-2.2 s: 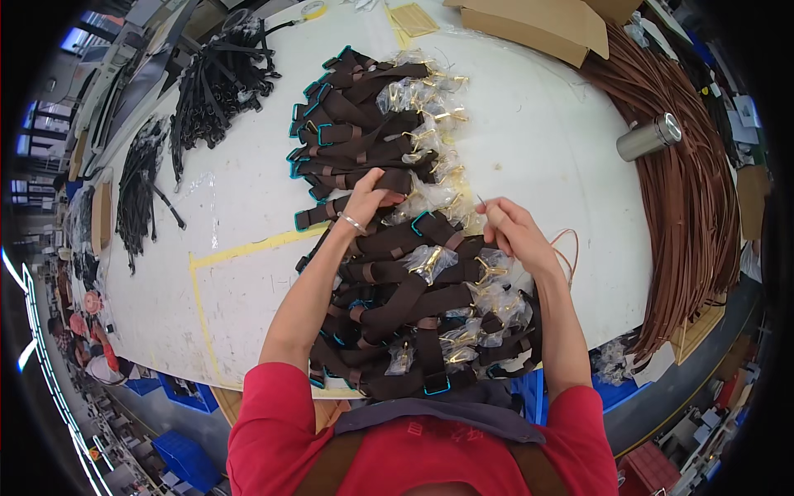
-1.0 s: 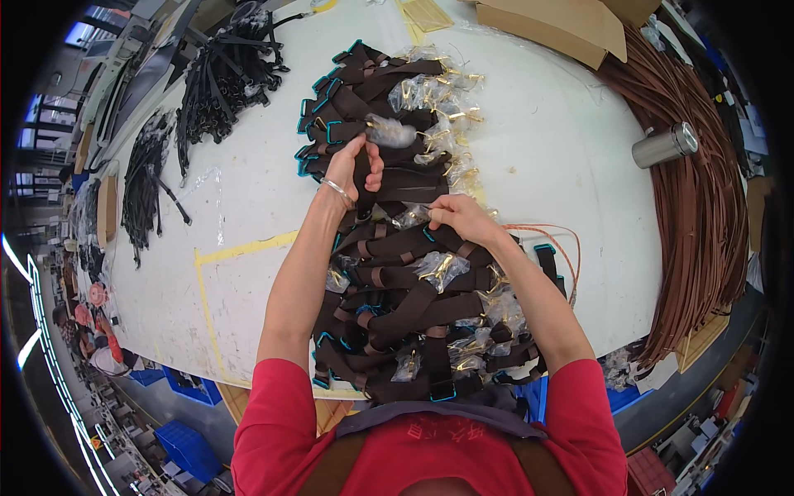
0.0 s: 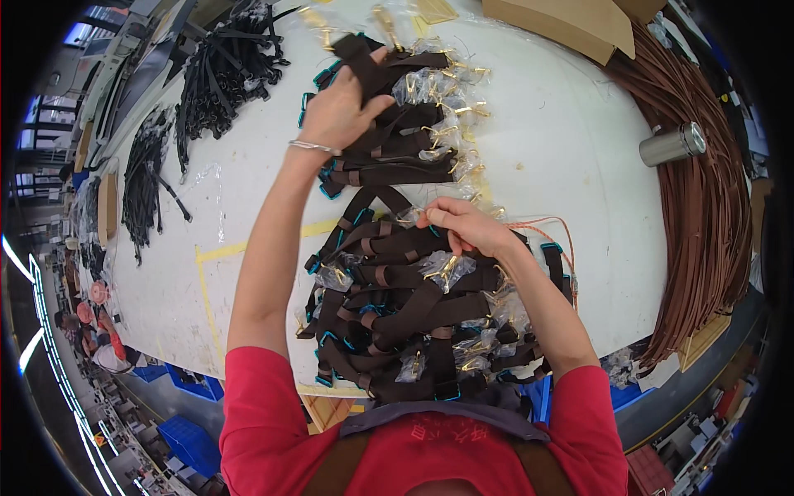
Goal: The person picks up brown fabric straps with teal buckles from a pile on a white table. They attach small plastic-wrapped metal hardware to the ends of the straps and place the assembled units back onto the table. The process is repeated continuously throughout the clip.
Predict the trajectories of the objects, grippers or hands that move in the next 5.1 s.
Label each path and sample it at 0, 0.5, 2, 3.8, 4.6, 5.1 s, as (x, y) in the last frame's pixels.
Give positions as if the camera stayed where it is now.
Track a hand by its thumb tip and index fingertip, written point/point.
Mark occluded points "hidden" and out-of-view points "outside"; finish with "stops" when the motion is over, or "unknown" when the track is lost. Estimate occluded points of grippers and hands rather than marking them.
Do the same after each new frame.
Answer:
red thread snips with orange cord: (447, 226) (516, 232) (662, 338) (492, 380) (447, 348) (461, 336)
bunch of brown straps with teal buckles: (362, 84) (372, 141) stops
bunch of brown straps with teal buckles: (409, 314) (409, 314) (409, 314) (424, 308) (368, 321) (369, 322)
left hand: (389, 99)/(378, 56) (383, 202)/(397, 193) (434, 230)/(411, 233) (482, 330)/(457, 292) (389, 317)/(392, 280) (394, 320)/(397, 283)
right hand: (431, 213)/(426, 221) (503, 206)/(489, 212) (676, 333)/(656, 312) (489, 384)/(473, 372) (433, 344)/(424, 347) (448, 340)/(439, 327)

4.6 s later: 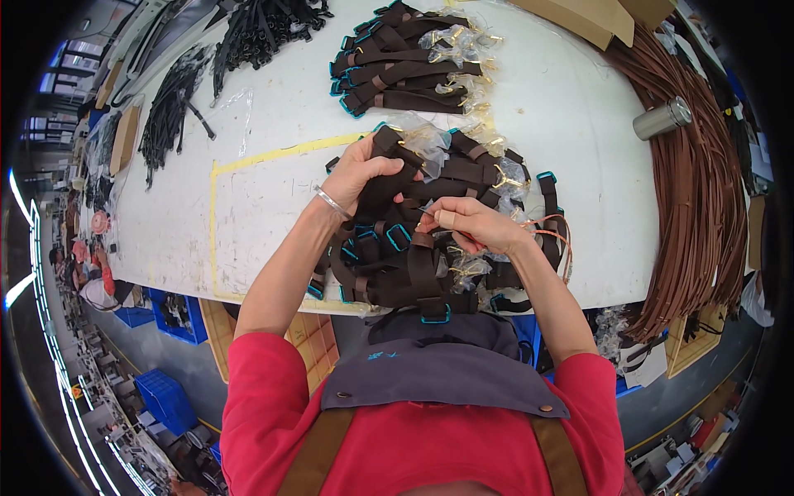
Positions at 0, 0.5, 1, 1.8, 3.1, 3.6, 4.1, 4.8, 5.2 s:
red thread snips with orange cord: (449, 226) (463, 217) (446, 204) (404, 194) (472, 239) (473, 264) (460, 272) (602, 282) (528, 251)
bunch of brown straps with teal buckles: (380, 184) (381, 184) (360, 188) (350, 183) (400, 185) (389, 177) (358, 126) (409, 57) (398, 77)
left hand: (403, 162)/(408, 143) (406, 165)/(412, 145) (384, 172)/(386, 143) (367, 173)/(366, 133) (424, 166)/(425, 129) (408, 149)/(411, 118) (374, 92)/(375, 70) (428, 74)/(428, 44) (395, 214)/(374, 210)
right hand: (437, 215)/(427, 226) (451, 214)/(442, 211) (444, 212)/(450, 200) (409, 203)/(416, 188) (464, 218)/(445, 233) (462, 244)/(448, 255) (454, 273)/(445, 271) (601, 276)/(590, 262) (519, 239)/(506, 231)

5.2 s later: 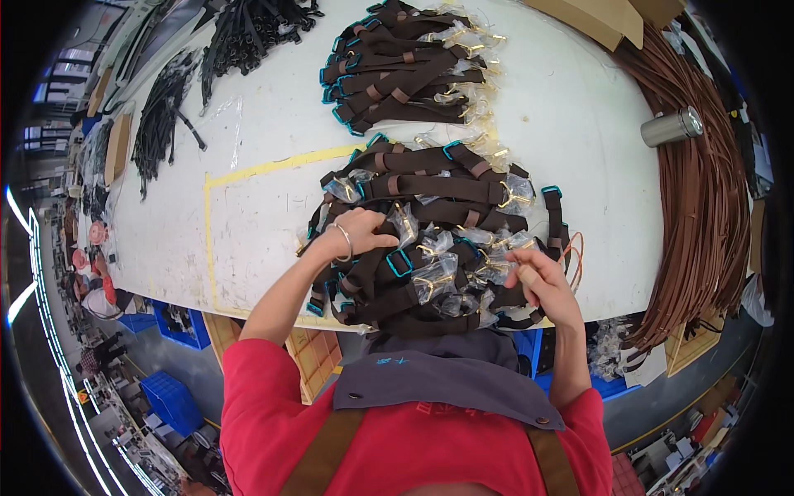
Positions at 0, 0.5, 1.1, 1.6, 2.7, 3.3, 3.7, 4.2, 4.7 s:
red thread snips with orange cord: (531, 278) (413, 282) (520, 298) (497, 300) (484, 329) (508, 347) (482, 293) (443, 331) (476, 280)
bunch of brown straps with teal buckles: (367, 254) (319, 281) (395, 296) (379, 305) (385, 279) (412, 319) (397, 306) (339, 271) (401, 280)
left hand: (394, 234)/(372, 230) (326, 221)/(340, 216) (434, 306)/(425, 271) (389, 308)/(393, 292) (406, 253)/(402, 270) (443, 330)/(449, 303) (410, 303)/(416, 289) (360, 249)/(360, 234) (431, 302)/(423, 268)
right hand: (522, 267)/(509, 256) (391, 266)/(387, 280) (514, 279)/(497, 282) (489, 272)/(472, 278) (475, 324)/(464, 328) (497, 335)/(482, 343) (473, 274)/(456, 280) (436, 330)/(430, 330) (459, 287)/(468, 281)

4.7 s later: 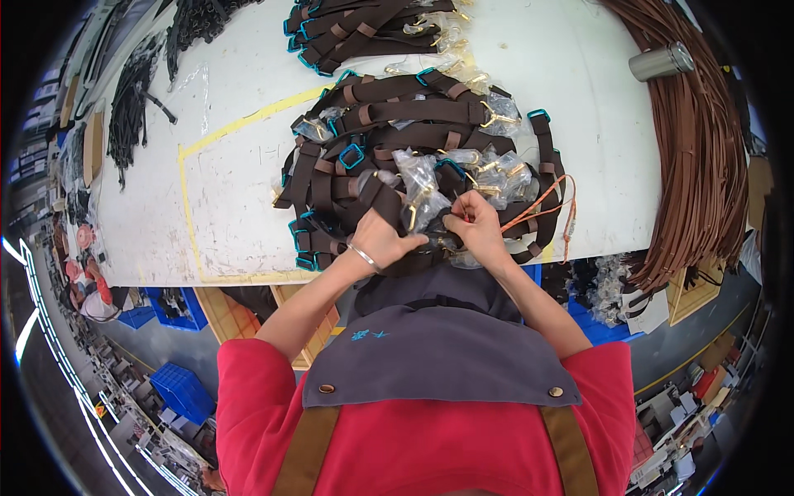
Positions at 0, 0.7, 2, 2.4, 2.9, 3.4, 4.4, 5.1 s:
red thread snips with orange cord: (464, 211) (432, 228) (412, 214) (437, 205) (473, 227) (477, 203) (526, 243) (506, 255)
bunch of brown straps with teal buckles: (378, 211) (339, 235) (333, 203) (306, 192) (371, 257) (325, 220) (381, 18) (369, 13)
left hand: (417, 238)/(404, 201) (339, 216)/(348, 188) (358, 161)/(354, 152) (316, 169)/(317, 162) (366, 278)/(381, 259) (326, 257)/(333, 228) (402, 33)/outside (370, 217)/(369, 210)
right hand: (446, 219)/(456, 213) (411, 211)/(403, 224) (408, 226)/(408, 210) (435, 218)/(437, 205) (462, 237)/(463, 228) (459, 190)/(445, 194) (518, 237)/(504, 230) (502, 248)/(495, 248)

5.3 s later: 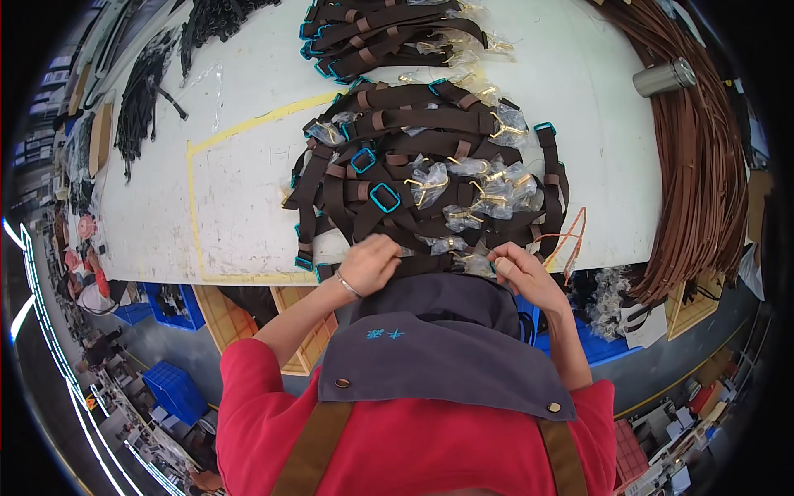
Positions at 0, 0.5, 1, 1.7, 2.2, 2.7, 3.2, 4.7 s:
red thread snips with orange cord: (506, 268) (501, 247) (469, 231) (444, 272) (491, 265) (497, 203) (441, 206) (381, 204)
bunch of brown straps with teal buckles: (403, 265) (403, 269) (388, 249) (257, 238) (384, 250) (396, 231) (362, 204) (318, 191)
left hand: (396, 261)/(393, 250) (429, 276)/(424, 272) (389, 236)/(394, 241) (280, 248)/(296, 200) (419, 257)/(427, 239) (425, 244)/(421, 216) (379, 205)/(370, 174) (335, 170)/(320, 139)
right hand: (499, 260)/(492, 260) (499, 221)/(480, 230) (466, 202)/(450, 213) (431, 266)/(428, 278) (484, 253)/(475, 261) (501, 168)/(474, 178) (436, 194)/(428, 209) (373, 217)/(380, 206)

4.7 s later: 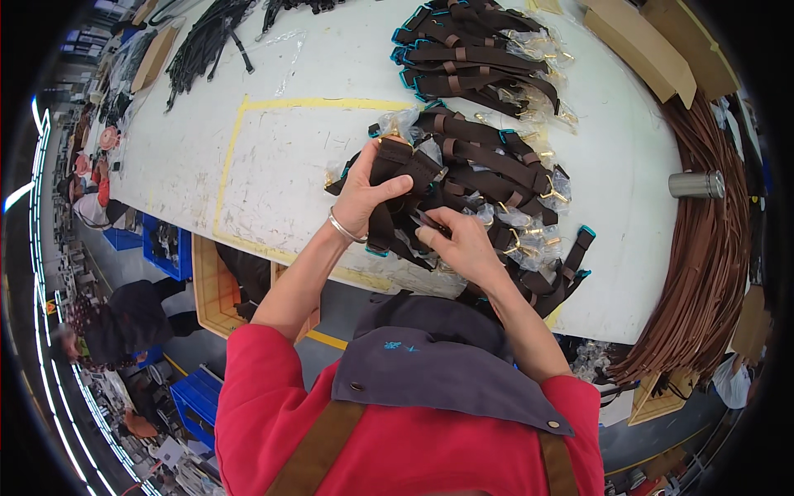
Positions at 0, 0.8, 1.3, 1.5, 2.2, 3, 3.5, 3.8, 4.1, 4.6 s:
red thread snips with orange cord: (432, 223) (462, 230) (520, 324) (530, 336) (467, 247) (406, 281) (423, 291) (429, 293) (457, 300) hidden
bunch of brown straps with teal buckles: (391, 192) (219, 149) (482, 60) (498, 66) (478, 77) stops
bunch of brown straps with teal buckles: hidden hidden hidden hidden (375, 272) (331, 236) (340, 233) (342, 214) (395, 250) (376, 228)
left hand: (413, 179)/(403, 145) (206, 125)/(192, 63) (503, 74)/(523, 47) (491, 81)/(490, 64) (379, 281)/(382, 272) (346, 221)/(349, 223) (360, 219)/(363, 220) (361, 221)/(363, 197) (424, 265)/(432, 259) (381, 231)/(386, 200)
right hand: (422, 233)/(428, 224) (440, 232)/(434, 216) (509, 323)/(500, 307) (529, 329)/(516, 317) (464, 215)/(441, 233) (390, 278)/(382, 286) (407, 283)/(393, 286) (419, 294)/(410, 296) (445, 305)/(436, 307) (416, 203)/(400, 213)

